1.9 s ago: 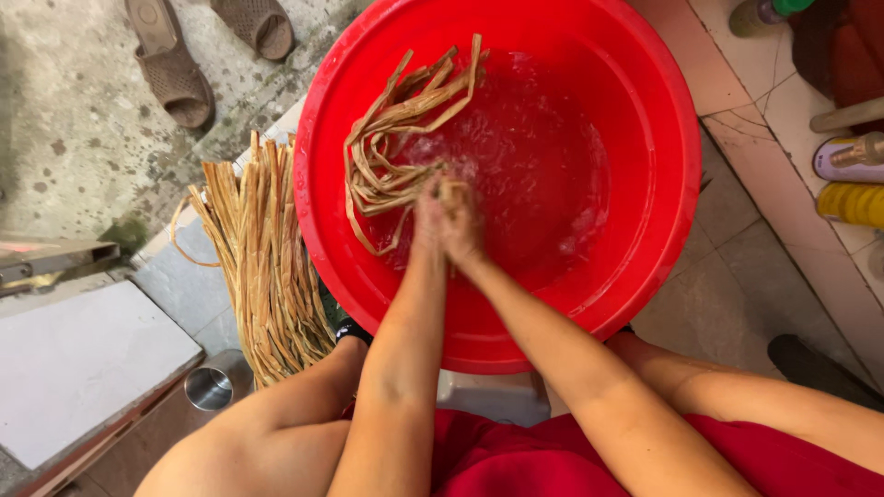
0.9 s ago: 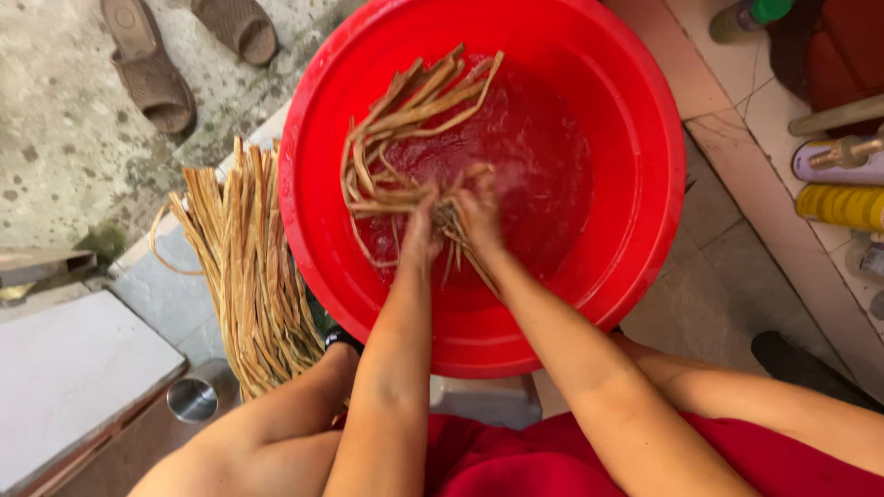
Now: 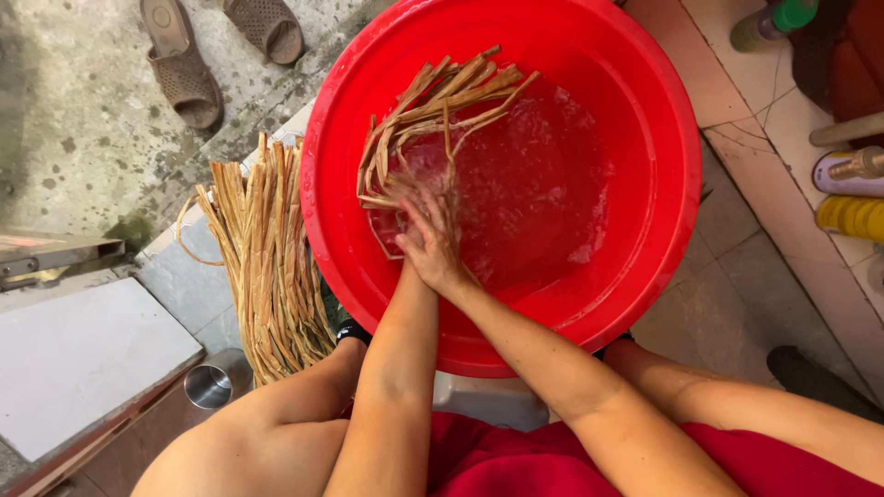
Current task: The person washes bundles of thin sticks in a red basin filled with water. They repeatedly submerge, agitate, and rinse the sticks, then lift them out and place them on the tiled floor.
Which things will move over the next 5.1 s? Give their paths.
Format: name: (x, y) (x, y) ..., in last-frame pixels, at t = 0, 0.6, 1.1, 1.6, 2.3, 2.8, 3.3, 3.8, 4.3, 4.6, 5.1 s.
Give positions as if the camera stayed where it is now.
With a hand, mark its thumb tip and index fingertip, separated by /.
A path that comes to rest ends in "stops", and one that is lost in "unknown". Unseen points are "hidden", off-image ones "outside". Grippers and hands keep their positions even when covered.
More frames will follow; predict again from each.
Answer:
bundle of thin tan sticks: (401, 145) (426, 153) (484, 184) (462, 227) (490, 186) (493, 168) (500, 165) (473, 187) (413, 197) (472, 158) (481, 151)
single thin tan stick: hidden hidden hidden hidden hidden hidden hidden (557, 104) (695, 133) (619, 102) (644, 90)
left hand: (440, 194)/(454, 183) (470, 218)/(469, 220) (460, 195)/(467, 207) (468, 203)/(463, 200) (505, 198)/(503, 180) (512, 173)/(508, 148) (531, 184)/(521, 138) (496, 197)/(497, 170) (431, 169)/(429, 149) (503, 163)/(501, 115) (516, 152)/(514, 130)
right hand: (418, 216)/(430, 182) (435, 215)/(453, 170) (480, 214)/(480, 213) (483, 245)/(488, 219) (502, 141)/(501, 108) (509, 135)/(528, 62) (503, 108)/(508, 55) (606, 60)/(595, 57) (866, 51)/(846, 39) (715, 31)/(696, 27) (750, 15)/outside

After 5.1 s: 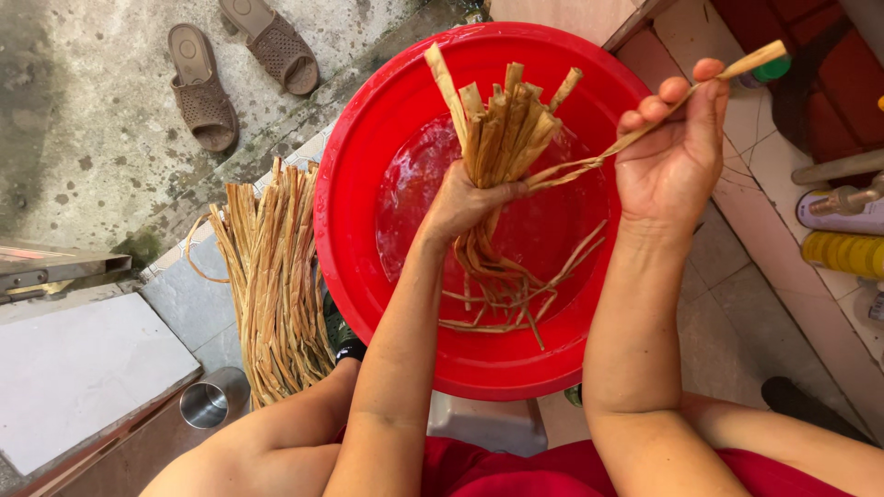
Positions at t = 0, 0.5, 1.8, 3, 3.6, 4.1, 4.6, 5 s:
bundle of thin tan sticks: (489, 186) (442, 162) (348, 190) (414, 212) (423, 220) (392, 213) (378, 228) (332, 227)
single thin tan stick: (635, 138) (552, 123) (493, 197) (572, 180) (577, 180) (501, 210) (498, 209) (506, 222)
left hand: (520, 188)/(519, 169) (472, 163)/(469, 151) (398, 183)/(384, 166) (402, 173)/(396, 161) (401, 171)/(405, 164) (352, 165)/(359, 133) (341, 182)/(337, 132) (302, 186)/(276, 138)
right hand: (723, 80)/(704, 67) (551, 152)/(559, 123) (522, 194)/(498, 170) (610, 159)/(599, 122) (622, 155)/(613, 142) (511, 213)/(501, 167) (474, 222)/(475, 201) (517, 219)/(510, 222)

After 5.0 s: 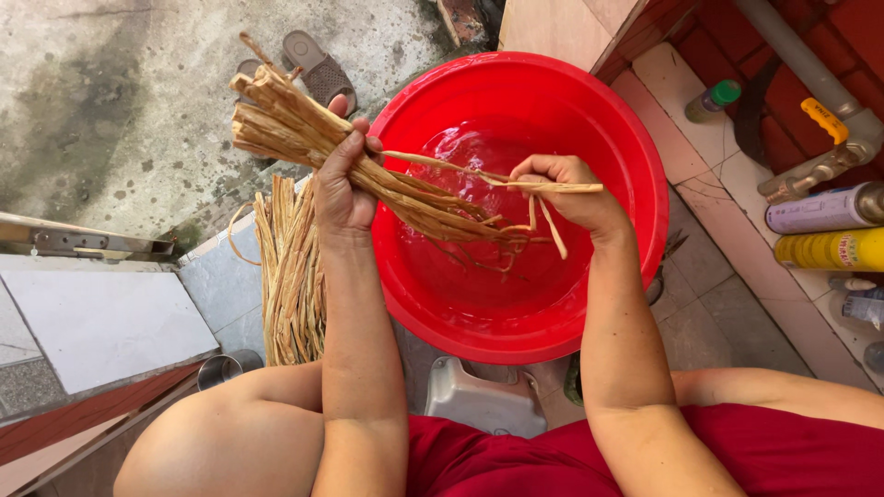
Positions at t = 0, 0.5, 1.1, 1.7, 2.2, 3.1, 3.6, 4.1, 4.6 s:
bundle of thin tan sticks: (373, 177) (369, 172) (328, 189) (405, 168) (417, 171) (438, 165) (426, 153) (484, 158) (466, 158)
single thin tan stick: (508, 184) (492, 169) (524, 166) (559, 185) (556, 171) (543, 172) (558, 170) (551, 163) (545, 158)
left hand: (358, 137)/(341, 104) (351, 136)/(335, 114) (295, 153)/(277, 145) (436, 191)/(435, 149) (454, 181)/(460, 159) (479, 165)/(474, 157) (473, 164)/(467, 151) (494, 179)/(481, 158) (487, 180)/(480, 162)
right hand: (517, 180)/(511, 184) (510, 177)/(487, 167) (587, 150)/(559, 167) (561, 141)/(540, 145) (520, 152)/(513, 139) (500, 166)/(506, 148) (516, 154)/(517, 146) (503, 166)/(505, 158) (507, 163)/(504, 159)

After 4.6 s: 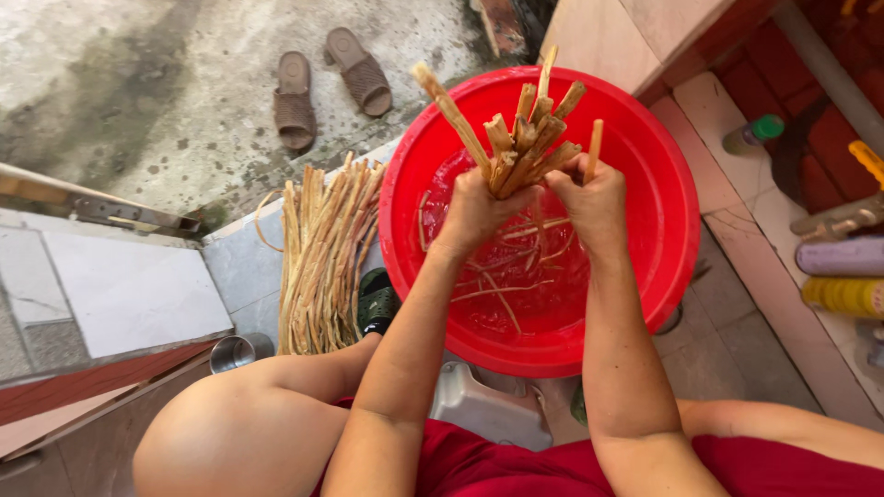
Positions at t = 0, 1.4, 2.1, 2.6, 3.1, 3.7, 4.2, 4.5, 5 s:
bundle of thin tan sticks: (511, 166) (469, 189) (465, 177) (473, 185) (503, 206) (543, 190) (531, 213) (552, 211) (539, 220)
single thin tan stick: (588, 173) (591, 196) (536, 208) (551, 192) (579, 184) hidden hidden hidden hidden
left hand: (529, 189)/(524, 170) (507, 196)/(506, 175) (491, 170)/(490, 155) (500, 180)/(501, 168) (534, 212)/(538, 193) (543, 215)/(536, 179) (510, 173)/(510, 182) (487, 164)/(493, 160) (552, 248)/(529, 194)
right hand: (550, 174)/(548, 170) (551, 185)/(548, 167) (520, 189)/(505, 192) (520, 181)/(514, 184) (558, 163)/(544, 169) (521, 192)/(527, 166) (515, 204)/(520, 171) (542, 186)/(544, 160) (553, 184)/(546, 184)

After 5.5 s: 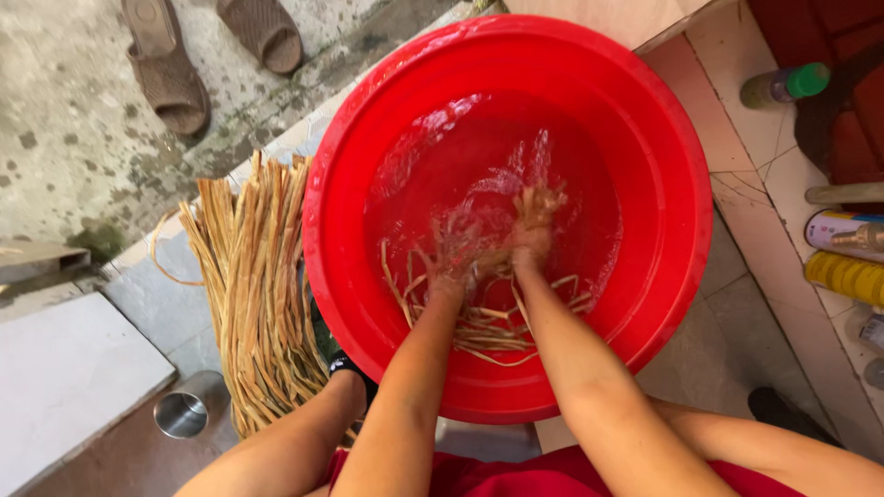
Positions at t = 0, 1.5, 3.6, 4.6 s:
bundle of thin tan sticks: (495, 265) (475, 226) hidden (112, 244)
left hand: (478, 277)/(478, 231) (490, 258)/(474, 204) unknown
right hand: (517, 209)/(532, 186) (552, 208)/(555, 202) (409, 235)/(401, 214) (416, 235)/(409, 220)

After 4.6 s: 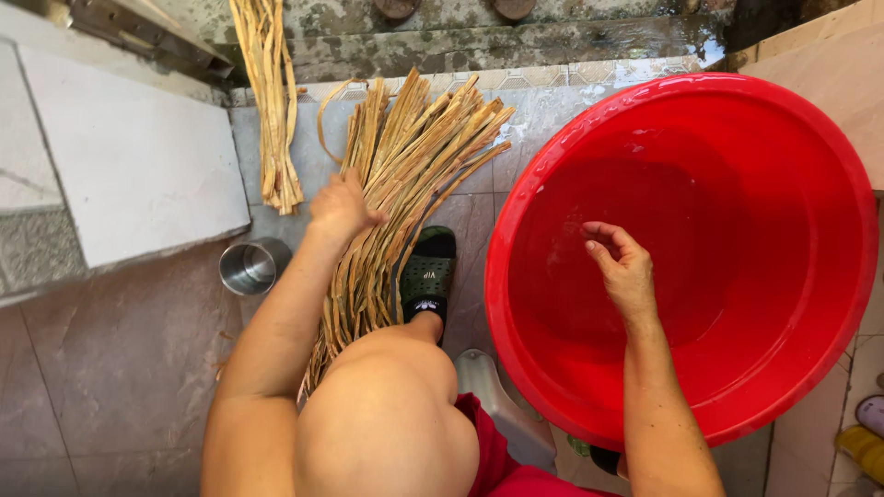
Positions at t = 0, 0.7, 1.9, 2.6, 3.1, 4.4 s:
bundle of thin tan sticks: (362, 207) (345, 198) outside (580, 327) (630, 318) (598, 304)
left hand: (384, 212)/(345, 169) (345, 230)/(322, 180) (846, 343)/outside (630, 293)/(595, 291) (672, 209)/(681, 215) (619, 217)/(608, 220)
right hand: (589, 242)/(588, 224) (606, 260)/(602, 241) outside (620, 278)/(618, 270) (701, 225)/(708, 208) (659, 244)/(656, 237)

